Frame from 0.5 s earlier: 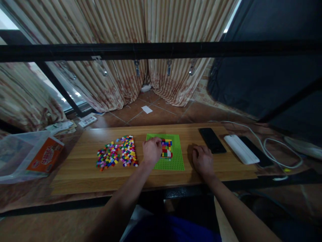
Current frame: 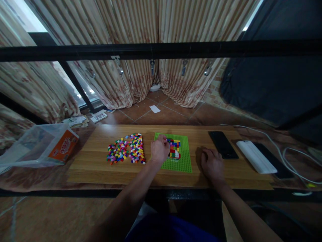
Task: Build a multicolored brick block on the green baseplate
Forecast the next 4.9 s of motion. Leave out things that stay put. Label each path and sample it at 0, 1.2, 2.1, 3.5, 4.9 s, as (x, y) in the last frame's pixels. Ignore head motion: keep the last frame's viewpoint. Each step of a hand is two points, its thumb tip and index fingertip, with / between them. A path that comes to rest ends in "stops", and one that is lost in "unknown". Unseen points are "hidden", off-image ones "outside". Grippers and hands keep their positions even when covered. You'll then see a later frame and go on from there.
left hand: (166, 143)/(168, 140) (143, 164)/(146, 165) (166, 142)/(169, 143) (167, 144)/(169, 145) (132, 161)/(133, 159)

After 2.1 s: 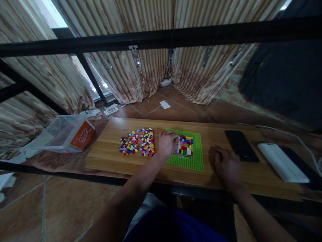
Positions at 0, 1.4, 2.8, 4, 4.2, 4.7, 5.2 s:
left hand: (178, 138)/(180, 139) (179, 140)/(180, 141) (143, 154)/(143, 152) (177, 141)/(180, 139) stops

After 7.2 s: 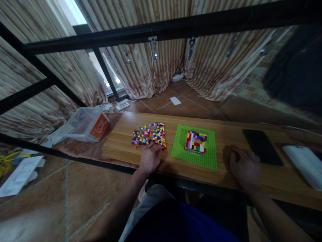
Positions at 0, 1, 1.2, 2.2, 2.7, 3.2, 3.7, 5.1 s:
left hand: (159, 151)/(162, 150) (157, 148)/(160, 148) (157, 147)/(160, 147) (153, 140)/(156, 140) (150, 137)/(153, 138) (153, 138)/(153, 139) (151, 138)/(154, 138) (150, 137)/(153, 139)

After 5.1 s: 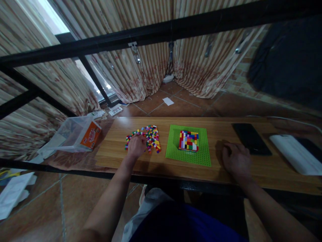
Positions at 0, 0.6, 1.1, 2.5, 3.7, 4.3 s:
left hand: (144, 141)/(147, 142) (147, 142)/(148, 142) (168, 142)/(172, 142) (192, 137)/(194, 139) (153, 155)/(154, 153) (162, 150)/(164, 150)

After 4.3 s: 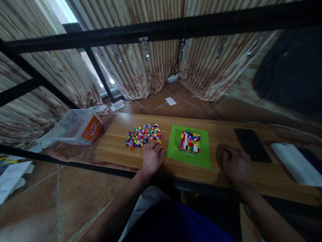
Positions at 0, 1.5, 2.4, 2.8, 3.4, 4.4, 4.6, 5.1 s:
left hand: (162, 149)/(164, 149) (194, 144)/(196, 142) (181, 147)/(184, 143) (159, 151)/(158, 150) (162, 149)/(166, 149) (194, 142)/(196, 143) stops

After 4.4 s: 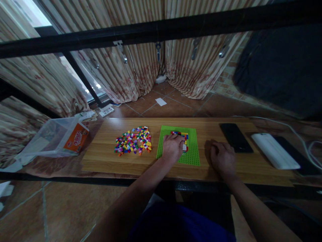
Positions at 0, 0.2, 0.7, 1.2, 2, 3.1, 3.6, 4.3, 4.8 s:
left hand: (183, 142)/(185, 142) (182, 142)/(185, 141) (182, 142)/(184, 143) (182, 143)/(184, 144) (158, 161)/(160, 152) (109, 141)/(109, 138) stops
right hand: (213, 147)/(211, 144) (213, 147)/(212, 144) (213, 148)/(211, 144) (213, 147)/(211, 144) (213, 148)/(212, 145) (174, 148)/(173, 135) (138, 131)/(139, 127) (131, 132)/(130, 130) (131, 133)/(131, 135)

